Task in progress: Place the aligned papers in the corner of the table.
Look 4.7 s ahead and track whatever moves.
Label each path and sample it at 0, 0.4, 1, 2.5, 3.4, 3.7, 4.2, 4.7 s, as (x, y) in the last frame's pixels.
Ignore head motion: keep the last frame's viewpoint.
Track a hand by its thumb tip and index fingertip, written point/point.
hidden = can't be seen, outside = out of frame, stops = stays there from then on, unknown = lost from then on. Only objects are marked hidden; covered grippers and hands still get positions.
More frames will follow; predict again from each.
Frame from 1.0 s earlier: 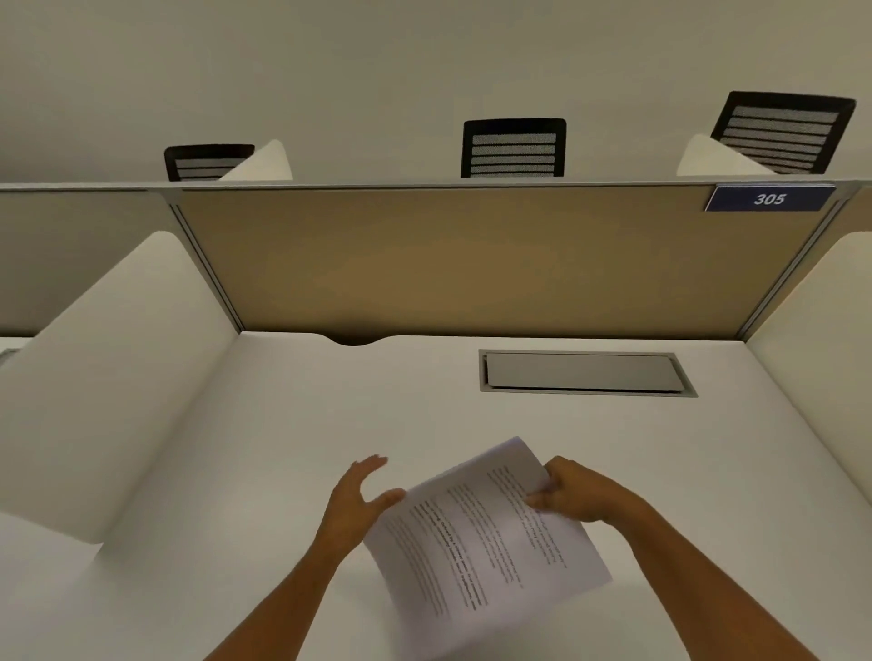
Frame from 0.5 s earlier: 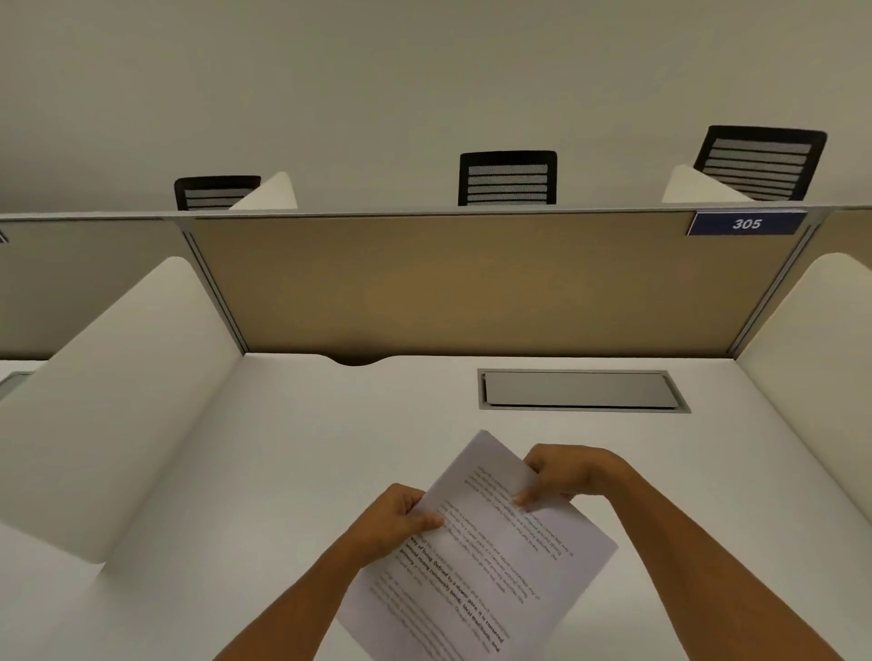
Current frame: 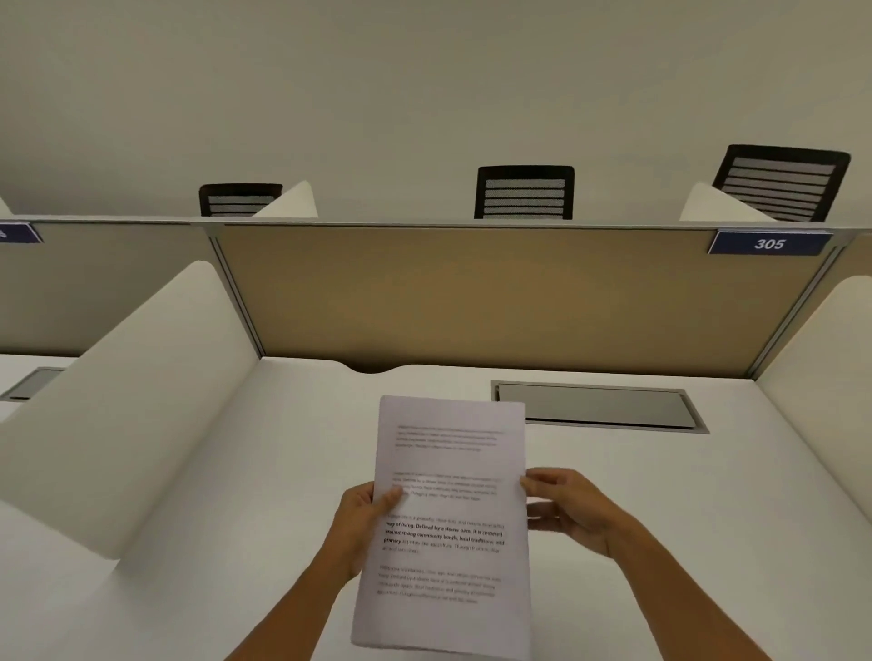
stack of printed white papers: (447, 521) (406, 511) (326, 501) (281, 435) (281, 443) (278, 439) stops
left hand: (409, 491)/(411, 495) (359, 493)/(364, 494) (266, 502)/(271, 488) (230, 439)/(234, 425) (245, 446)/(242, 444) (239, 452)/(236, 464) (236, 465)/(227, 477) (236, 463)/(222, 470)
right hand: (519, 484)/(507, 484) (463, 520)/(454, 502) (386, 506)/(379, 491) (323, 443)/(331, 425) (306, 444)/(326, 431) (308, 454)/(301, 455) (301, 471)/(293, 473) (299, 477)/(289, 473)

